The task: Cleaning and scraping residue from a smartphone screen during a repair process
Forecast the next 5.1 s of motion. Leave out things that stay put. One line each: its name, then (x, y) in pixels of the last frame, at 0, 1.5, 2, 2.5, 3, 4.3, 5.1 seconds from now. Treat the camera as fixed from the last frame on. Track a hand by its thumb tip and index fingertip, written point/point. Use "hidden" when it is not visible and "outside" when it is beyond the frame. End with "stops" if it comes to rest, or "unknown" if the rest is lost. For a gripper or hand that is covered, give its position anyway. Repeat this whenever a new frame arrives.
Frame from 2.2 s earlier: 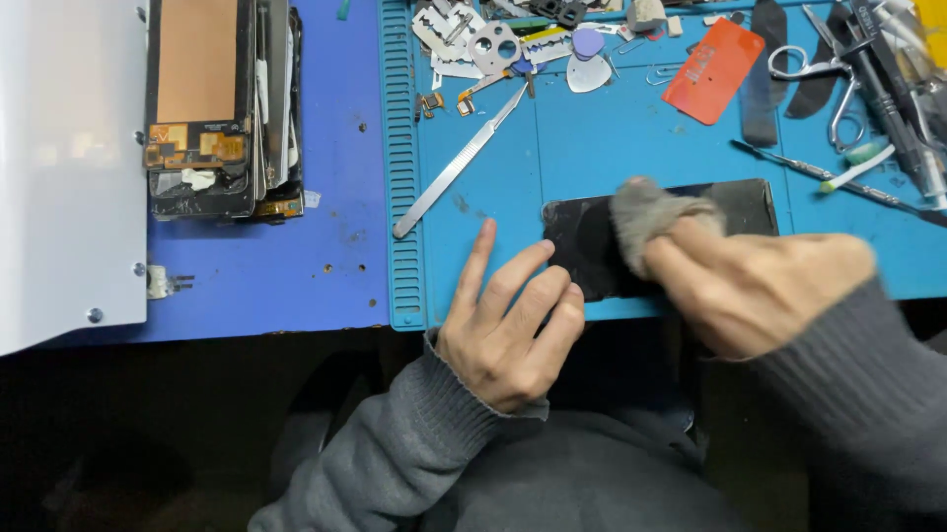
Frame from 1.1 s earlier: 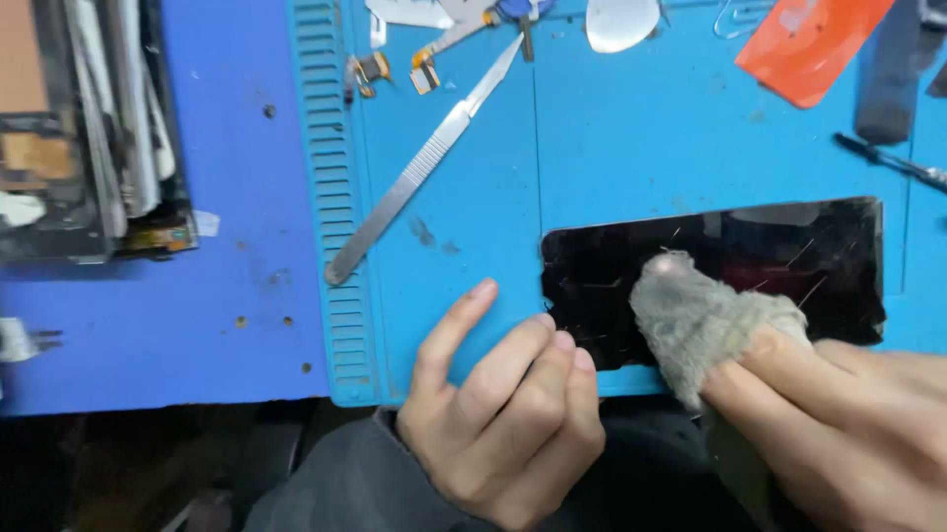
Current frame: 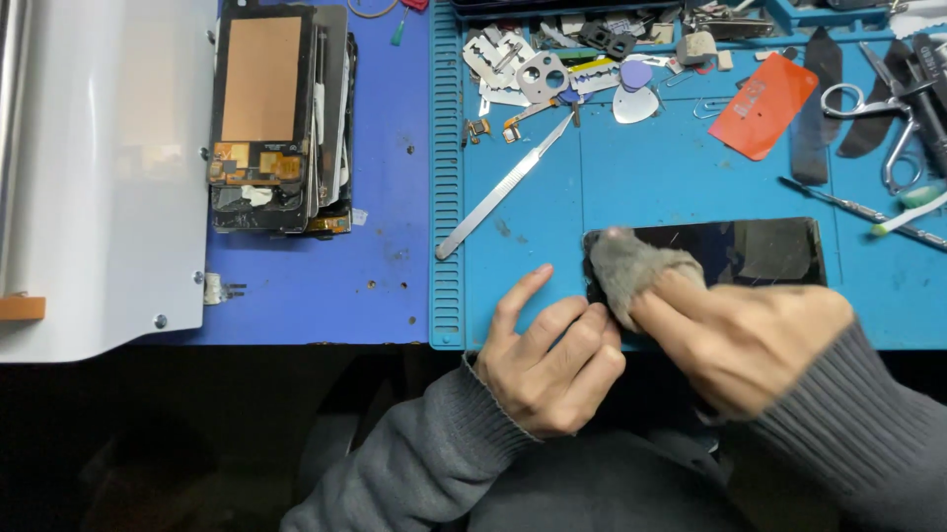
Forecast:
grey cleaning cloth: (636, 270) (630, 259) (632, 251) (680, 248) (771, 300) (676, 314) (710, 280)
left hand: (604, 321)/(606, 337) (603, 328)/(599, 347) (601, 324)/(593, 356) (575, 348)/(595, 340) (640, 356)/(587, 242) (628, 338)/(592, 237) (635, 361)/(588, 242)
right hand: (702, 289)/(660, 294) (684, 287)/(641, 286) (694, 281)/(652, 284) (734, 317)/(701, 315) (801, 348)/(731, 305) (721, 335)/(684, 329) (757, 337)/(664, 290)

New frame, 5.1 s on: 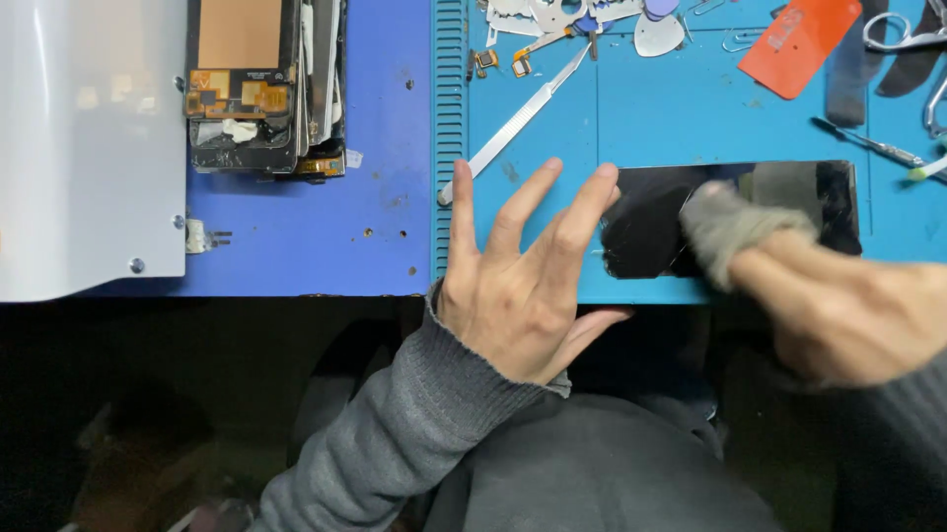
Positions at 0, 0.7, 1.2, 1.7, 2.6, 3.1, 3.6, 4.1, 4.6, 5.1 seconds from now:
grey cleaning cloth: (734, 229) (656, 266) (631, 322) (898, 219) (679, 260) (731, 267) (887, 262) (768, 281) (830, 278) (678, 263)
cracked black phone screen: (731, 219) (750, 208) (778, 188) (742, 220) (774, 220) (772, 215) (783, 211) (801, 216) (807, 215) (790, 203)
left hand: (649, 314)/(602, 183) (642, 303)/(602, 186) (604, 291)/(615, 178) (662, 275)/(654, 141) (651, 275)/(638, 153) (644, 270)/(666, 154) (691, 311)/(663, 177) (698, 359)/(664, 177) (697, 349)/(674, 174) (684, 348)/(642, 144)
right hand: (782, 290)/(682, 241) (726, 280)/(680, 273) (705, 365)/(672, 352) (853, 282)/(875, 230) (742, 309)/(670, 264) (789, 318)/(716, 273) (850, 375)/(821, 248) (852, 347)/(758, 282) (870, 341)/(803, 302) (724, 300)/(674, 269)

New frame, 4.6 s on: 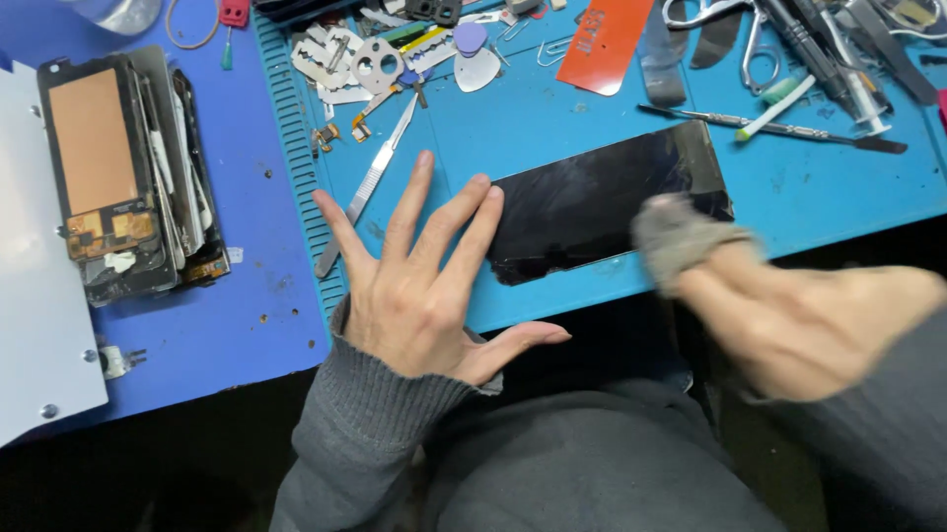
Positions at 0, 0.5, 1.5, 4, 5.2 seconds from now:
grey cleaning cloth: (681, 241) (541, 265) (534, 235) (567, 341) (599, 362)
cracked black phone screen: (608, 202) (599, 193) (601, 196) (602, 168) (602, 168)
left hand: (571, 341)/(501, 192) (569, 340)/(462, 175) (586, 365)/(450, 170) (594, 378)/(579, 308) (560, 363)/(608, 323)
right hand: (727, 289)/(666, 268) (586, 288)/(541, 271) (585, 276)/(536, 259) (630, 358)/(616, 357) (641, 369)/(640, 354)

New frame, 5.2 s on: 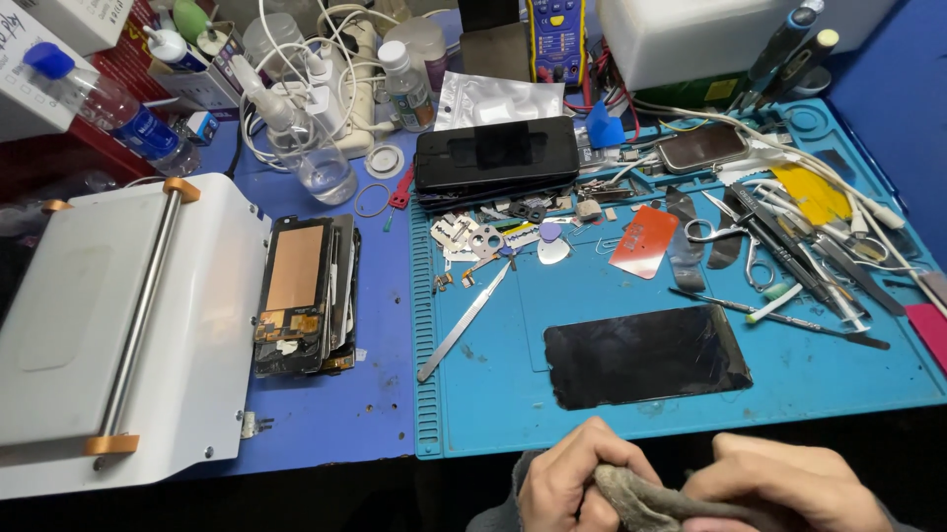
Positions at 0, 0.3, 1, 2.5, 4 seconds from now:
grey cleaning cloth: (648, 501) (683, 490) (670, 491) (684, 504) (766, 436)
cracked black phone screen: (647, 356) (647, 356) (647, 356) (647, 356) (644, 403)
left hand: (616, 472)/(653, 465) (617, 468)/(670, 423) (689, 494)/(656, 437) (656, 490)/(647, 482) (625, 450)/(586, 368)
right hand: (686, 519)/(686, 512) (708, 497)/(705, 476) (701, 509)/(662, 472) (707, 507)/(721, 498) (808, 475)/(747, 432)

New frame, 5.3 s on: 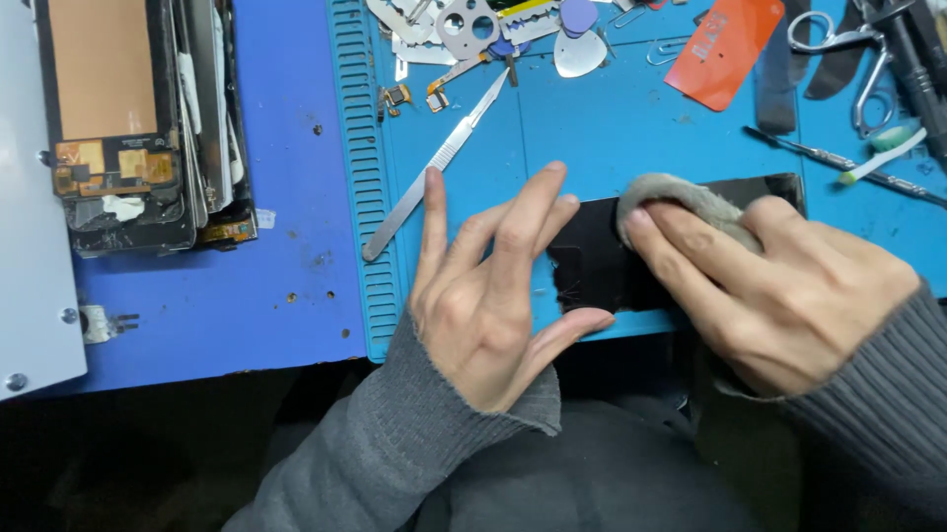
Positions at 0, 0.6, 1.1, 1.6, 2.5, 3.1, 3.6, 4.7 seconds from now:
grey cleaning cloth: (681, 207) (662, 207) (676, 216) (633, 268) (614, 205) (611, 235) (613, 203) (612, 217)
cracked black phone screen: (675, 244) (675, 255) (678, 261) (676, 252) (678, 250) (685, 249) (684, 248) (712, 248)
left hand: (629, 313)/(552, 179) (630, 323)/(555, 178) (647, 360)/(559, 181) (630, 350)/(551, 178) (626, 343)/(550, 160) (620, 337)/(546, 165) (641, 351)/(548, 171) (644, 337)/(560, 183)
right hand: (704, 298)/(646, 225) (677, 301)/(624, 230) (668, 305)/(622, 226) (649, 321)/(586, 264) (606, 253)/(554, 196) (615, 297)/(564, 252) (619, 282)/(562, 230) (595, 285)/(560, 243)

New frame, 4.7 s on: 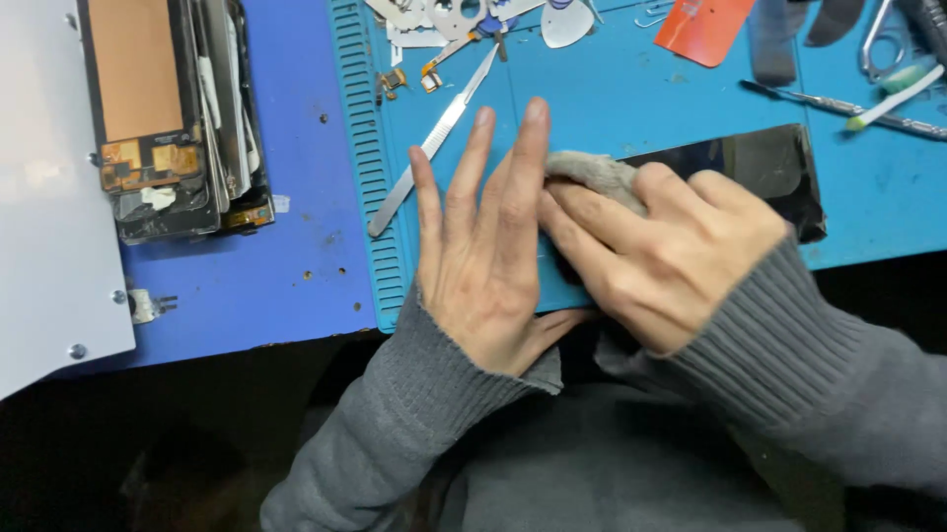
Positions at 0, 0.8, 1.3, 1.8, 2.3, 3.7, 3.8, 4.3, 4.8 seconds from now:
grey cleaning cloth: (595, 177) (817, 185) (779, 170) (648, 192) (688, 184) (753, 227) (778, 236) (790, 246) (814, 224)
cracked black phone screen: (688, 197) (680, 210) (697, 204) (703, 204) (711, 199) (729, 212) (727, 210) (735, 201) (730, 193)
left hand: (639, 299)/(537, 145) (652, 326)/(546, 150) (642, 286)/(542, 146) (633, 275)/(527, 134) (634, 271)/(526, 131) (644, 281)/(579, 140) (644, 280)/(578, 145) (643, 276)/(579, 137) (646, 272)/(580, 136)
right hand: (581, 245)/(546, 207) (843, 258)/(761, 193) (756, 257)/(691, 187) (653, 250)/(604, 196) (698, 250)/(644, 182) (747, 304)/(700, 219) (782, 286)/(720, 211) (779, 301)/(720, 219) (796, 283)/(739, 202)

